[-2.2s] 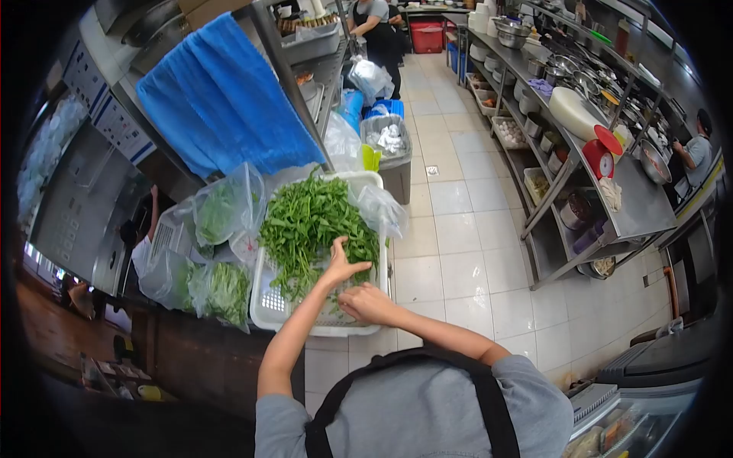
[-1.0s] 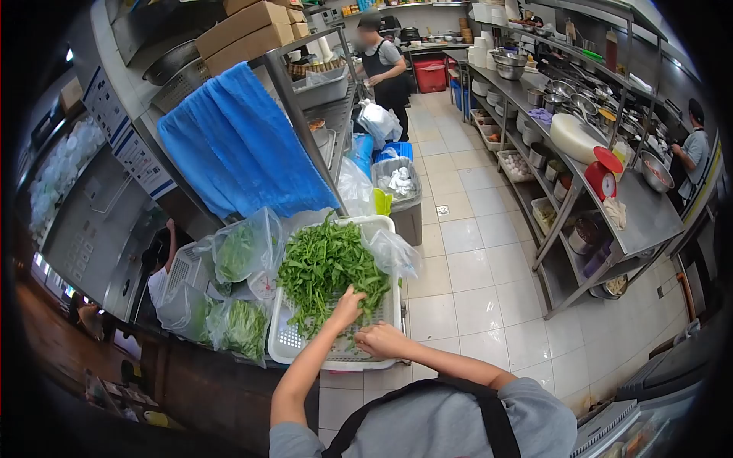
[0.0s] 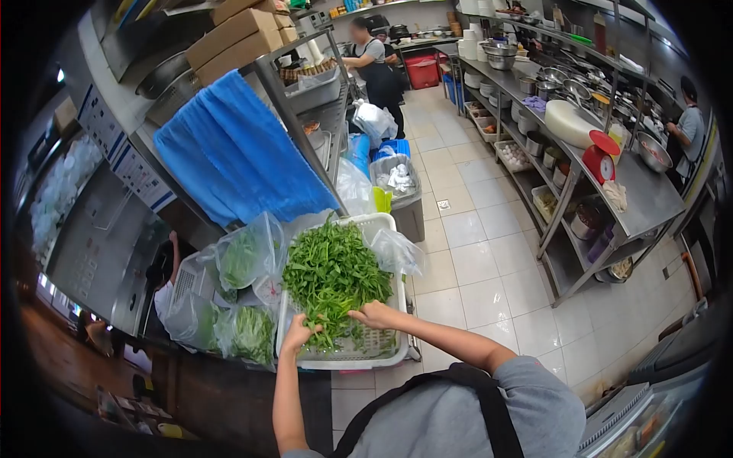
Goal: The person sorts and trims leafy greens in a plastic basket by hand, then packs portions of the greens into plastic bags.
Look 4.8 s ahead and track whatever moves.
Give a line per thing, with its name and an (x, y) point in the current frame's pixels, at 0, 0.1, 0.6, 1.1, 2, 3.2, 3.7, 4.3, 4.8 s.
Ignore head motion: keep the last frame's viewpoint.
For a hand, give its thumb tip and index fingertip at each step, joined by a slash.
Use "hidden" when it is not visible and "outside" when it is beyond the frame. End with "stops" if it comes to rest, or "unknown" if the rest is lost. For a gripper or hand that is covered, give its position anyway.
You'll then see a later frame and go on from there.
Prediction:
large bunch of leafy greens: (332, 318) (329, 319) (343, 319) (362, 308) (374, 310) stops
left hand: (322, 328)/(321, 318) (319, 330)/(318, 320) (350, 341)/(347, 329) (336, 348)/(333, 329) (374, 329)/(378, 311) (302, 295)/(301, 292) (350, 320)/(347, 305) (320, 308)/(309, 300) (325, 311)/(316, 306)
right hand: (350, 315)/(364, 317) (349, 314)/(362, 318) (344, 299)/(333, 312) (354, 309)/(355, 299) (367, 303)/(368, 294) (362, 303)/(366, 289) (350, 312)/(349, 299) (363, 310)/(363, 306) (365, 307)/(363, 304)

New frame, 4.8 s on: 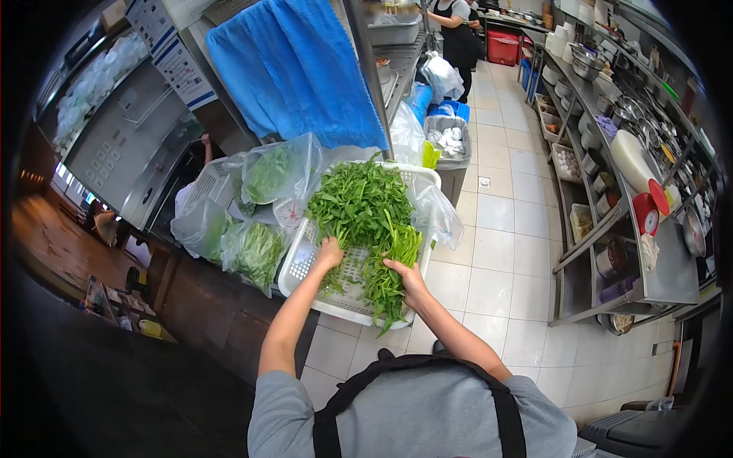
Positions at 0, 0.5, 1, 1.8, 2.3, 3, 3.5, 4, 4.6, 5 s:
clear plastic bag of greens: (278, 171) (278, 171) (278, 171) (278, 171) (278, 171) (274, 173) (270, 163) (329, 228) (363, 271) (357, 276)
large bunch of leafy greens: (392, 270) (389, 269) (390, 270) (375, 263) (385, 255) (385, 255) (386, 238) (376, 255) (362, 263) (358, 263)
left hand: (340, 251)/(333, 243) (352, 264)/(337, 239) (336, 270)/(336, 259) (363, 272)/(355, 242) (348, 277)/(350, 255) (305, 181)/(292, 163) (239, 140)/(222, 119) (321, 241)/(306, 190) (399, 321)/(394, 281) (350, 302)/(324, 254)
right hand: (386, 263)/(385, 258) (384, 262)/(383, 260) (388, 258)/(380, 255) (364, 258)/(365, 248) (379, 249)/(376, 240) (380, 253)/(377, 241) (380, 235)/(379, 227) (369, 256)/(364, 230) (355, 249)/(354, 253) (355, 269)/(353, 250)

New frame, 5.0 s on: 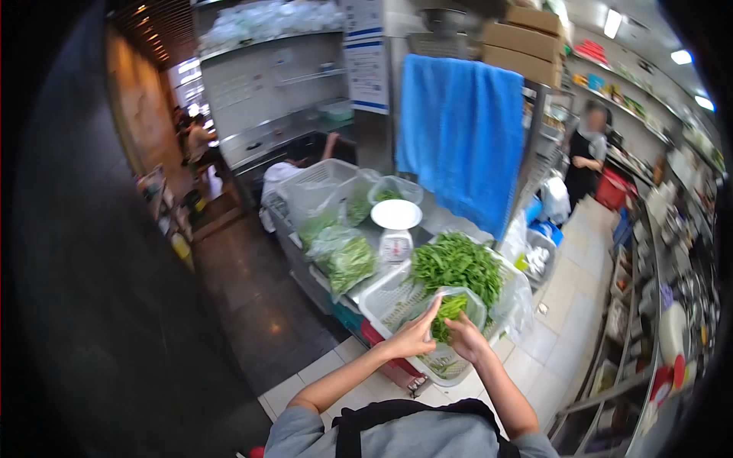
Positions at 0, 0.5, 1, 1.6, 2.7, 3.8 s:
clear plastic bag of greens: (448, 326) (448, 290) (476, 273) (461, 290) (404, 184) (415, 204)
large bunch of leafy greens: (449, 317) (445, 290) (457, 272) hidden hidden hidden
left hand: (434, 343)/(437, 295) (432, 303)/(436, 250) (441, 265)/(463, 221) (427, 267)/(445, 225) (393, 136)/(389, 124) (430, 224)/(444, 206)
right hand: (447, 320)/(448, 306) (428, 310)/(425, 303) (449, 296)/(448, 280) (448, 290)/(454, 277) (440, 345)/(442, 333) (441, 343)/(440, 334)

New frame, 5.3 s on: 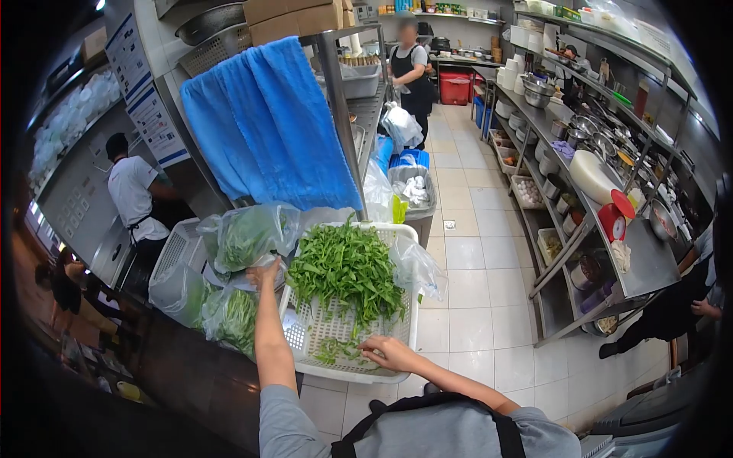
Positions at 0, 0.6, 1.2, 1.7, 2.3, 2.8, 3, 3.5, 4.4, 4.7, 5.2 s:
small bunch of leafy greens: hidden hidden hidden hidden hidden (362, 307) (358, 312) (355, 306) (357, 314) (357, 317) (359, 323)
left hand: (279, 259)/(243, 271) (280, 262)/(246, 275) (285, 308)/(273, 294) (340, 335)/(332, 322) (376, 308)/(363, 300) (360, 312)/(358, 309) (349, 322)/(345, 321) (323, 313)/(316, 305) (337, 314)/(332, 301) (333, 317)/(334, 307) (340, 318)/(346, 312)
right hand: (365, 354)/(362, 349) (364, 354)/(363, 349) (374, 332)/(369, 326) (381, 326)/(377, 322) (391, 316)/(385, 314) (389, 316)/(384, 314) (376, 318)/(369, 298) (353, 301)/(346, 286) (345, 307)/(345, 298) (357, 297)/(352, 295) (349, 309)/(342, 313)

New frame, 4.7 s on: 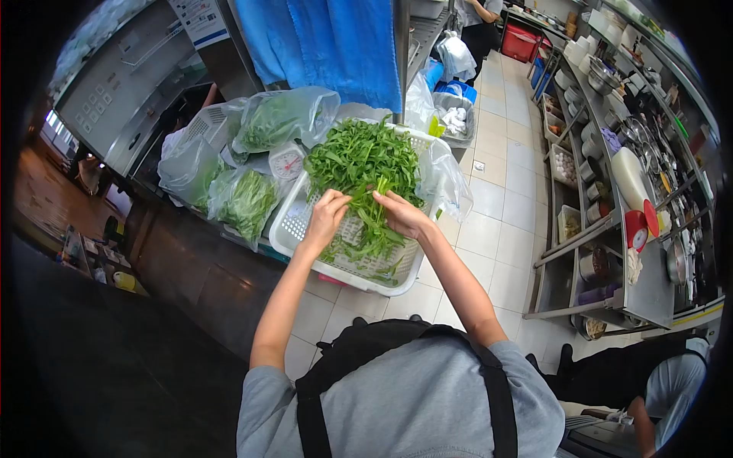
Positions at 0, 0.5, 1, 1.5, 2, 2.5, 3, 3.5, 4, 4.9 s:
small bunch of leafy greens: (371, 213) (371, 221) (384, 205) (383, 207) (380, 207) (372, 210) (371, 211) (368, 213) (369, 212) (571, 248)
small leaf scrap: hidden hidden hidden hidden hidden hidden hidden (344, 224) (409, 229) (530, 239)
left hand: (346, 208)/(349, 197) (353, 210)/(361, 204) (362, 191)/(364, 174) (361, 219)/(360, 215) (363, 220)/(364, 213) (343, 223)/(343, 219) (354, 226)/(354, 219) (352, 225)/(351, 223) (297, 231)/(299, 226) (526, 226)/(527, 219)
right hand: (377, 190)/(371, 189) (365, 202)/(356, 206) (388, 179)/(389, 181) (384, 185)/(389, 191) (381, 187)/(380, 193) (371, 192)/(377, 196) (365, 195)/(364, 200) (362, 200)/(365, 203) (369, 192)/(363, 194) (587, 241)/(583, 236)

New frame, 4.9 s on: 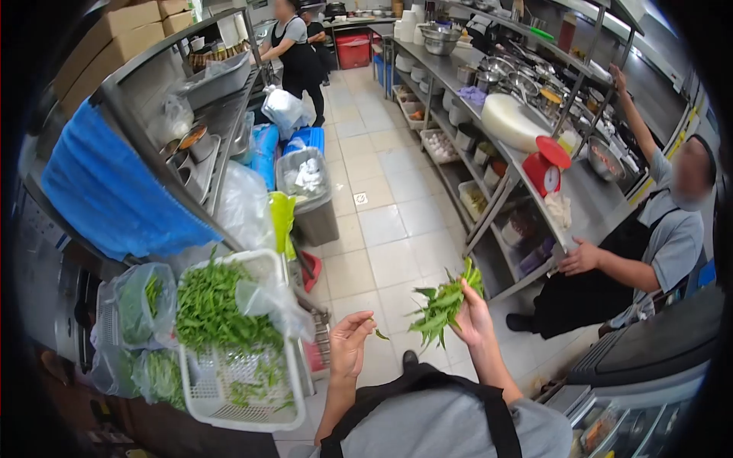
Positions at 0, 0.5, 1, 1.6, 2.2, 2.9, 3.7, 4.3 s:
clear plastic bag of greens: (145, 305) (145, 305) (145, 305) (145, 305) (145, 305) (145, 305) (118, 293) (204, 376)
small bunch of leafy greens: (447, 302) (450, 230) (411, 169) (418, 171) (452, 215) (335, 309) (227, 402) (223, 406)
small leaf scrap: (380, 334) (343, 205) hidden hidden hidden hidden hidden hidden
left hand: (369, 323)/(368, 313) (332, 202)/(330, 202) (299, 172)/(295, 174) (353, 197)/(352, 196) (372, 286)/(368, 277) (237, 374)/(233, 362) (95, 305)/(69, 284) (183, 421)/(137, 370)
right hand: (466, 280)/(457, 279) (462, 215)/(457, 211) (421, 156)/(415, 157) (428, 156)/(420, 158) (465, 193)/(455, 197) (353, 279)/(336, 279) (222, 381)/(211, 375) (196, 407)/(213, 386)

